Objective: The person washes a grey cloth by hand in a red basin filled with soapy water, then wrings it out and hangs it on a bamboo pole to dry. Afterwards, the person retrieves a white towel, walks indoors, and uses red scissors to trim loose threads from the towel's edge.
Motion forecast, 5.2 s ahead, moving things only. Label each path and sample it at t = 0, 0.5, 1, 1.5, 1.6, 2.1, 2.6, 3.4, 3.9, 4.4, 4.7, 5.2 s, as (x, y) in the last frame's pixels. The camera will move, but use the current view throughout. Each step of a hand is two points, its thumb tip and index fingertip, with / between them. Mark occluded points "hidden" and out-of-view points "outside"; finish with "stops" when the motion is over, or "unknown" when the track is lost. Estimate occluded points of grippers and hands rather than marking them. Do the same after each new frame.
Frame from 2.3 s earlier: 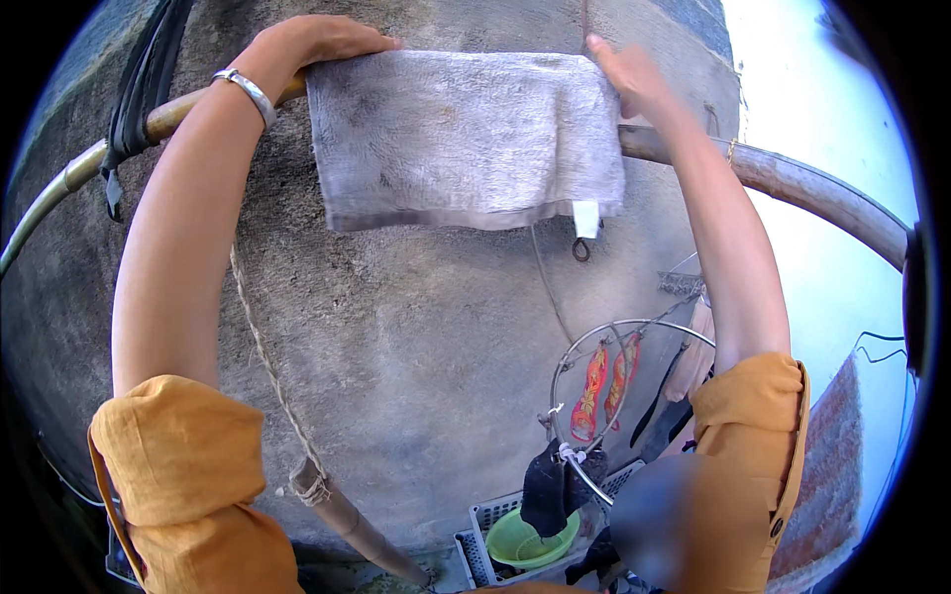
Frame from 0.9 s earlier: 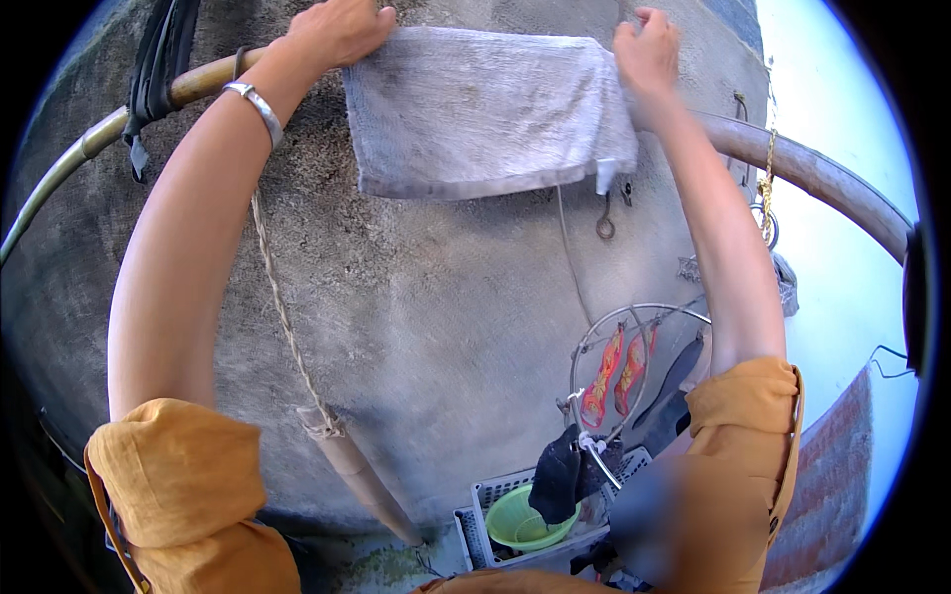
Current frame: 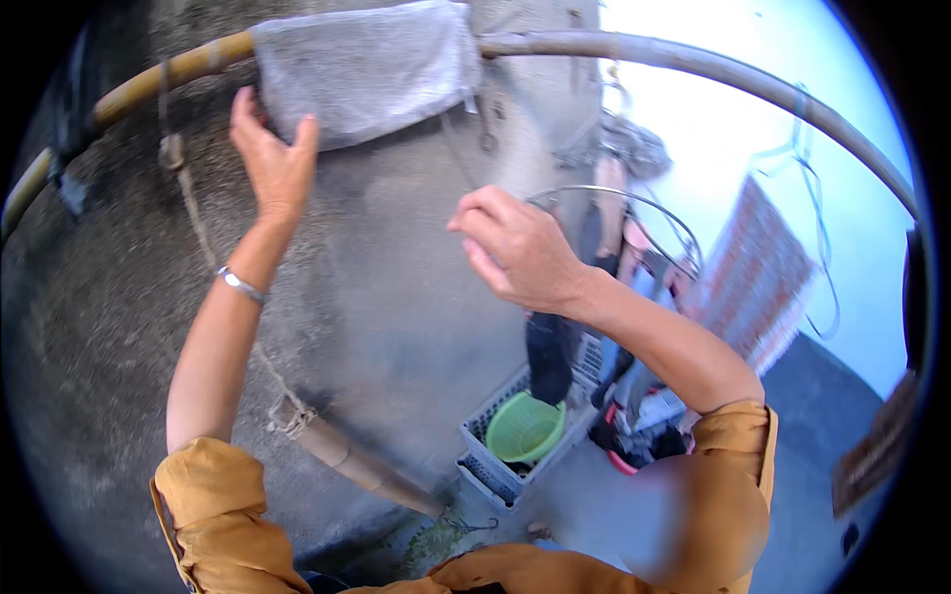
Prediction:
white and peach striped towel: (750, 282) (750, 282) (750, 282) (750, 282) (750, 282) (750, 282) (750, 282) (765, 341) (793, 316) (766, 445) (751, 434) (610, 523)
thin grey-blue wire hanger: (814, 238) (814, 238) (808, 242) (812, 240) (805, 234) (888, 289) hidden hidden hidden hidden hidden hidden
bright blue wire hanger: (773, 171) (773, 171) (773, 171) (773, 171) (773, 171) (773, 171) (773, 171) (773, 171) (843, 189) (779, 453) (711, 455) (839, 320)
left hand: (308, 114)/(248, 90) (320, 138)/(272, 115) (702, 334)/(728, 309) (782, 328)/(780, 267) (774, 319)/(772, 264) (741, 311)/(746, 264) (748, 317)/(751, 270) (776, 312)/(771, 298) (827, 278)/(817, 267) (808, 247)/(809, 236) (785, 255)/(788, 233) (577, 477)/(585, 474)
right hand: (481, 238)/(467, 220) (807, 317)/(850, 316) (800, 212)/(808, 211) (814, 187)/(808, 198) (804, 211)/(802, 225) (887, 254)/(877, 251) unknown

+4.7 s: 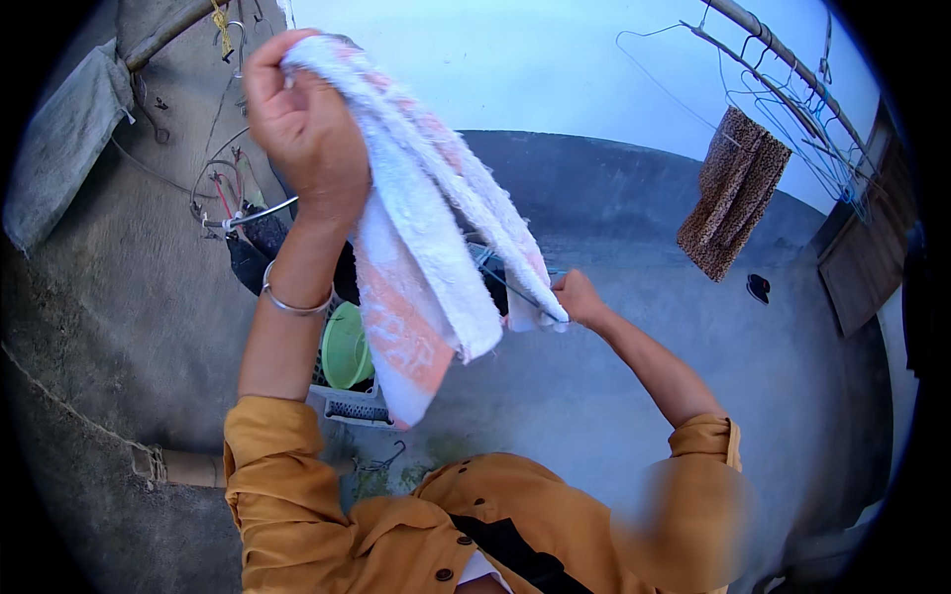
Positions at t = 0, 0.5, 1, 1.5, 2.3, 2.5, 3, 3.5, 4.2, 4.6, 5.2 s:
white and peach striped towel: (423, 230) (417, 389) (414, 425) (466, 446) (657, 371) (698, 365) (780, 399) (842, 407) (850, 398) (848, 415) (874, 425)
bright blue wire hanger: (508, 278) (553, 86) outside hidden hidden hidden hidden hidden hidden hidden hidden
left hand: (305, 57)/(304, 37) (349, 363)/(354, 356) (386, 430)/(395, 430) (480, 479)/(476, 478) (687, 359)/(686, 360) (715, 354)/(719, 345) (761, 364)/(760, 363) (823, 363)/(822, 362) (851, 393)/(848, 403) (846, 413)/(845, 414) (870, 442)/(871, 447)
right hand: (557, 294)/(566, 300) (588, 115)/(590, 114) (581, 13)/outside (556, 464)/(560, 472) (650, 421)/(658, 413) (697, 391)/(698, 386) (805, 409)/(796, 413) (833, 417)/(834, 409) (851, 405)/(847, 398) (850, 408)/(850, 407) (875, 418)/(873, 422)

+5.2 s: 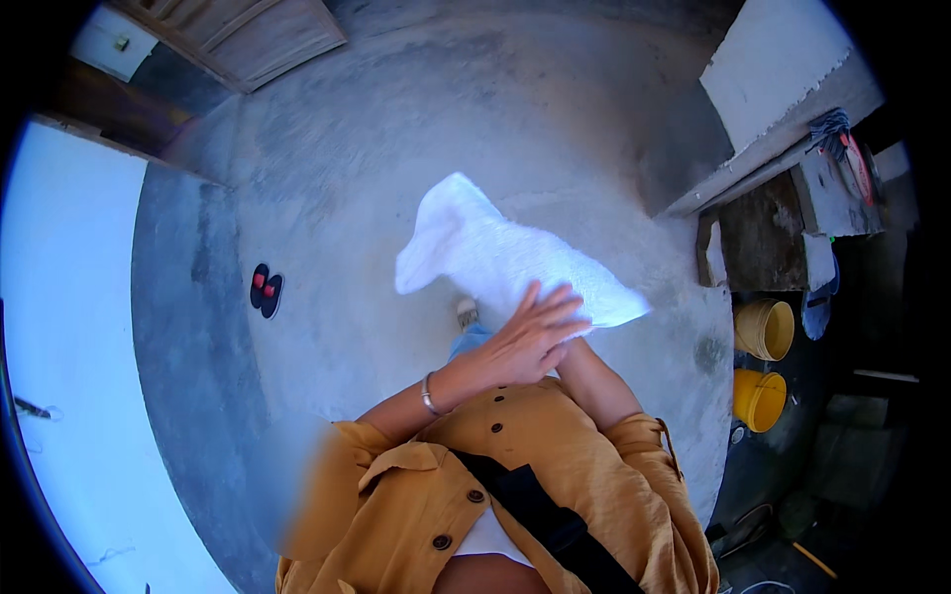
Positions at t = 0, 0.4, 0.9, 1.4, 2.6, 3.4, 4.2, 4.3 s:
white and peach striped towel: (505, 260) (516, 121) (525, 47) outside hidden hidden hidden hidden
left hand: (556, 341)/(576, 324) (436, 136)/(441, 123) (466, 14)/(475, 21) outside unknown
right hand: (482, 277)/(492, 264) (507, 120)/(514, 105) (548, 50)/(549, 45) (599, 13)/(602, 1) outside outside (777, 13)/(780, 16) (778, 15)/(781, 17)

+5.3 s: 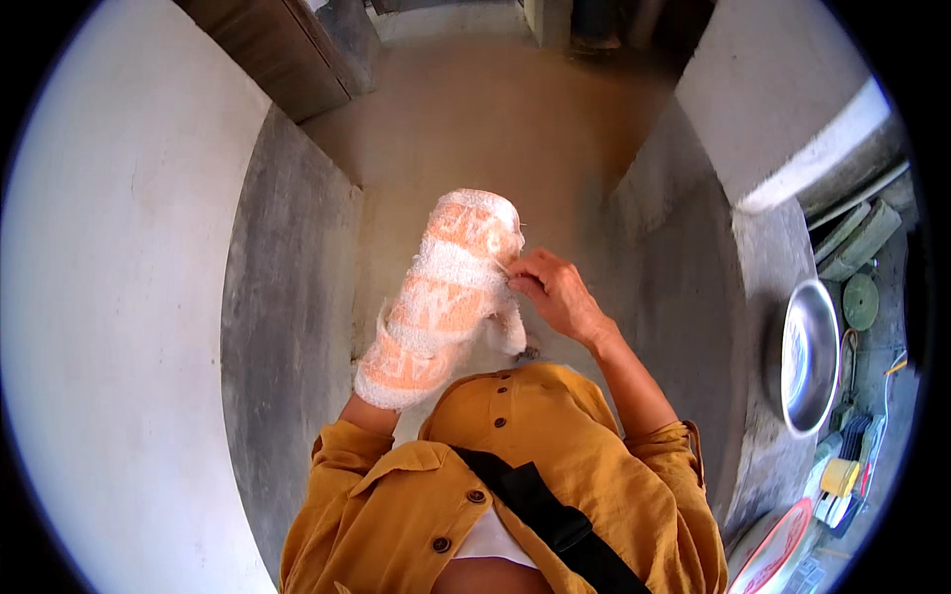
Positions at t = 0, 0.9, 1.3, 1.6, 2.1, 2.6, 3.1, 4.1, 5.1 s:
right hand: (519, 272)/(521, 269) (543, 47)/(544, 49) (577, 11)/(578, 14) (573, 3)/(575, 3) outside outside outside outside outside

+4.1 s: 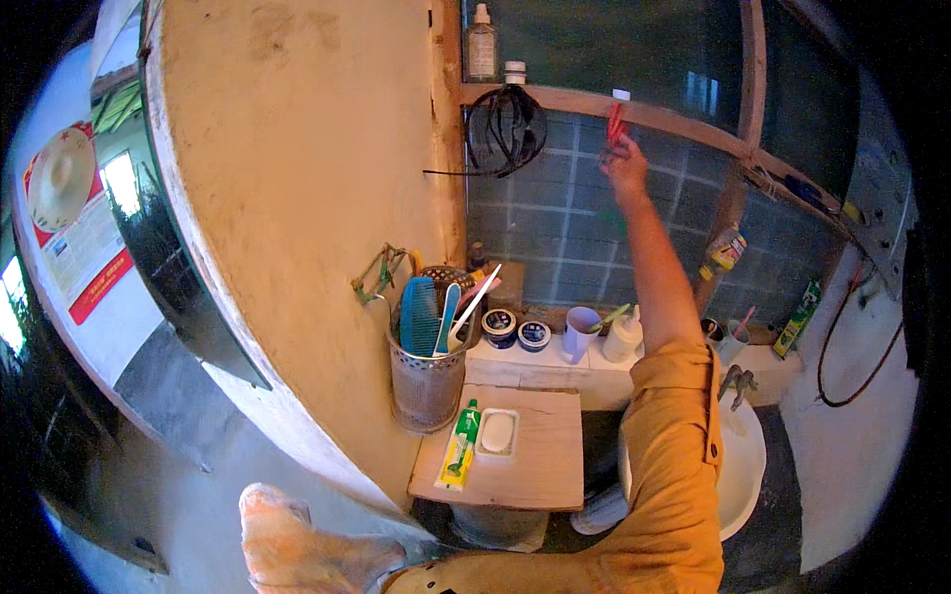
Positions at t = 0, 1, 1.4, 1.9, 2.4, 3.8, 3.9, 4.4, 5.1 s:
white and peach striped towel: hidden hidden hidden (173, 563) (142, 548) hidden hidden hidden hidden
red-handled scissors: (614, 131) (349, 559) (202, 573) (183, 552) (150, 510) (126, 513) stops
right hand: (610, 155)/(613, 136) (408, 537)/(413, 542) (243, 577)/(248, 582) (227, 566)/(216, 557) (184, 518)/(174, 506) (160, 518)/(136, 505) stops

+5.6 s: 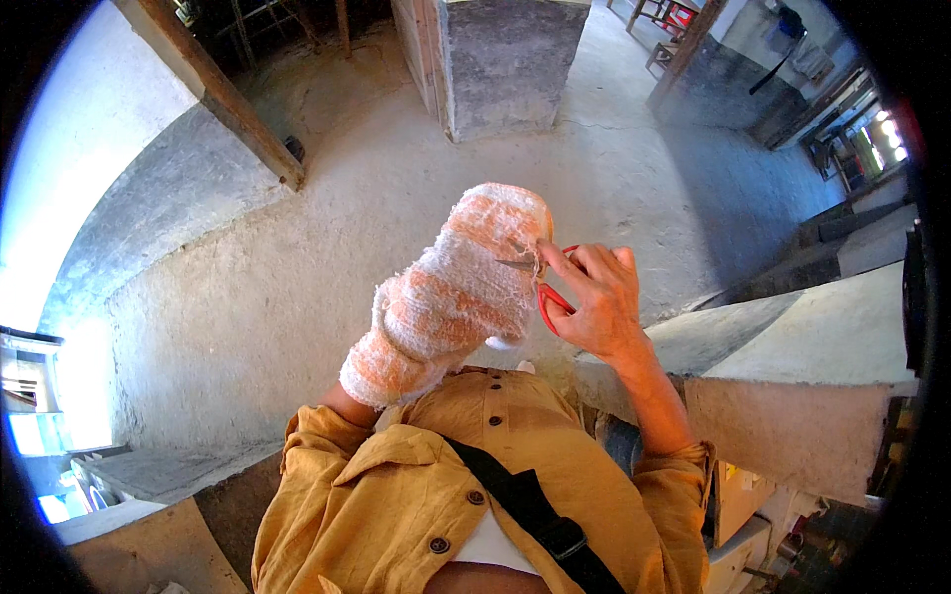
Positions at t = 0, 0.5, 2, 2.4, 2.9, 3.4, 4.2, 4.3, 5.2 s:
white and peach striped towel: hidden hidden hidden hidden hidden hidden (452, 297) (449, 296) (430, 279)
red-handled scissors: (547, 278) (558, 291) (531, 284) (535, 281) (535, 276) (547, 302) (553, 297) (570, 297) (560, 318)
right hand: (549, 288)/(547, 248) (563, 297)/(560, 261) (541, 291)/(542, 252) (535, 289)/(540, 258) (536, 283)/(540, 253) (541, 304)/(545, 274) (547, 298)/(557, 267) (555, 293)/(571, 264) (532, 312)/(547, 279)

